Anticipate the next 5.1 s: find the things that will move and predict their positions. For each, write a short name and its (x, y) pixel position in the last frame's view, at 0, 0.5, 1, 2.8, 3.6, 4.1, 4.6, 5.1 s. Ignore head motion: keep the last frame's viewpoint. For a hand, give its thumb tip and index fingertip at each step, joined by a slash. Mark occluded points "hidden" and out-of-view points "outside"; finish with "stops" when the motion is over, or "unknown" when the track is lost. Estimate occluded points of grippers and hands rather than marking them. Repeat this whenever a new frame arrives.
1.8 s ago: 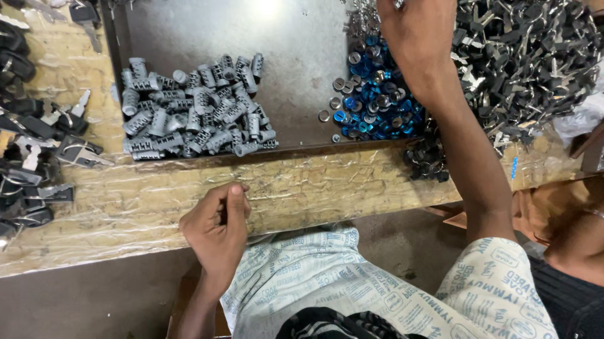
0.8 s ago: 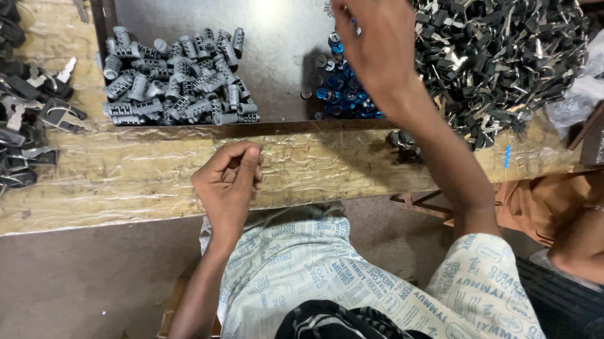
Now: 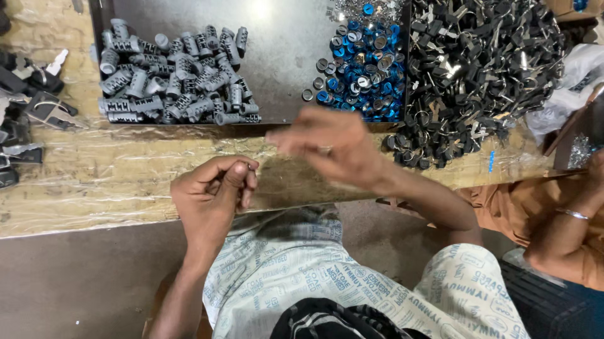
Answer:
tiny metal lock part: hidden hidden hidden hidden hidden (248, 161) (270, 165) (257, 160)
left hand: (243, 166)/(252, 164) (238, 142)/(237, 144) (235, 142)/(237, 146) (238, 155)/(242, 158) (238, 152)/(239, 155) (240, 161)/(249, 166) (261, 167)/(269, 165) (258, 161)/(266, 159)

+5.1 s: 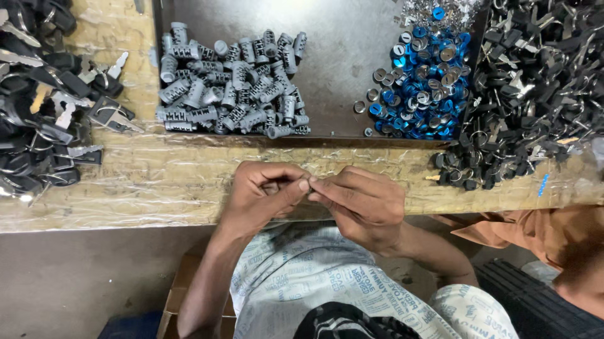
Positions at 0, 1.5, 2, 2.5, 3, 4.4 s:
grey lock cylinder: hidden (362, 200) (366, 208) (366, 206) (308, 190) (330, 223)
left hand: (309, 185)/(318, 183) (347, 196)/(347, 200) (355, 205)/(354, 207) (373, 219)/(366, 202) (303, 181)/(305, 172) (327, 221)/(324, 213)
right hand: (319, 193)/(315, 181) (359, 206)/(368, 187) (363, 210)/(372, 196) (360, 213)/(369, 196) (373, 135)/(384, 117) (355, 234)/(368, 220)

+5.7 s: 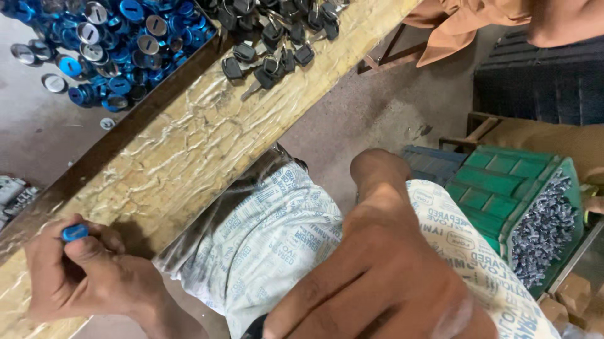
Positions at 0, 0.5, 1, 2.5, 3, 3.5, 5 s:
blue lock cap: (75, 233) (93, 215) (95, 212) hidden (118, 172) (116, 166) (116, 166)
left hand: (82, 237)/(91, 222) (87, 208)/(95, 204) (86, 206)/(99, 202) (130, 193)/(111, 174) (89, 207)/(46, 200) (65, 207)/(58, 200) (68, 213)/(73, 211)

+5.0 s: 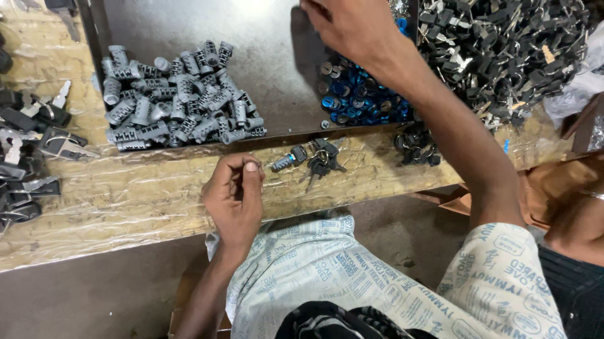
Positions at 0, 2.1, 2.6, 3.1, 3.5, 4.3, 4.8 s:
left hand: (254, 164)/(256, 165) (260, 163)/(259, 165) (259, 162)/(261, 163) (258, 167)/(262, 167) (294, 190)/(301, 188) (299, 194)/(306, 190) (279, 179)/(283, 179)

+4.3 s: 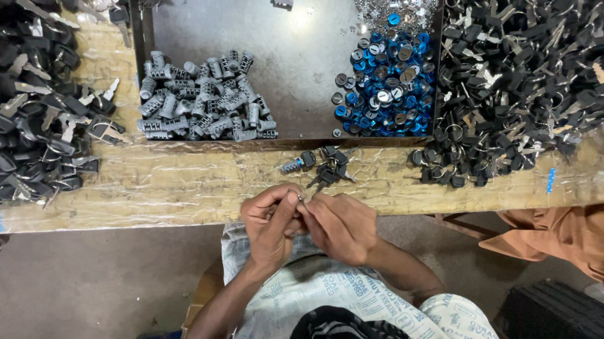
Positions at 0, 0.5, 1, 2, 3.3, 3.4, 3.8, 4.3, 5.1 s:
grey lock cylinder: (281, 4) (281, 4) outside (320, 195) (264, 183) (254, 175) (257, 169) (254, 173) hidden
blue lock cap: hidden hidden hidden hidden hidden hidden (293, 81) (298, 87) (315, 237)
left hand: (293, 199)/(301, 196) (275, 181)/(280, 182) (268, 171)/(273, 173) (306, 190)/(311, 197) (258, 177)/(257, 172) (250, 170)/(249, 165) (251, 165)/(249, 161) (249, 169)/(246, 163) (312, 235)/(306, 224)
right hand: (305, 201)/(313, 198) (287, 165)/(286, 159) (287, 8)/outside (324, 204)/(325, 185) (302, 155)/(307, 133) (324, 99)/(329, 85) (311, 105)/(300, 80) (302, 99)/(303, 92) (318, 250)/(316, 227)

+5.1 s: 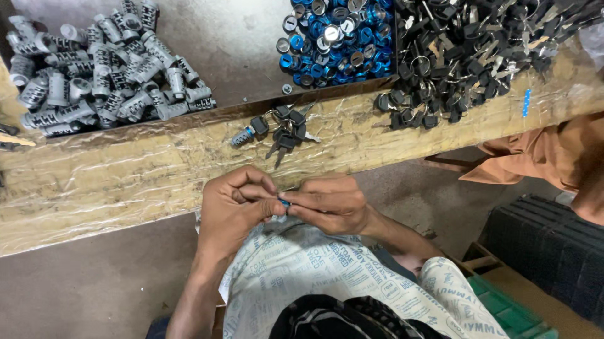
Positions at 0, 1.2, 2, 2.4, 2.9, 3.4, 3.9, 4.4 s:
grey lock cylinder: (240, 139) (247, 132) hidden hidden (300, 137) stops
grey lock cylinder: hidden (195, 157) (217, 185) (235, 163) (254, 139) (244, 130) (248, 135) (248, 135)
blue lock cap: (250, 132) (261, 131) hidden hidden (291, 138) stops
blue lock cap: (284, 202) (202, 153) (225, 184) (247, 162) (250, 144) (254, 127) (260, 133) (260, 133)
bunch of black-headed keys: (286, 129) (285, 138) (249, 186) (269, 166) (289, 119) stops
left hand: (282, 201)/(274, 190) (199, 153)/(205, 141) (233, 184)/(224, 170) (242, 158)/(237, 147) (259, 148)/(261, 125) (223, 131)/(220, 123) (252, 162)/(262, 153) (214, 136)/(216, 133)
right hand: (290, 215)/(283, 192) (282, 135)/(296, 120) (264, 194)/(250, 177) (258, 156)/(252, 148) outside unknown

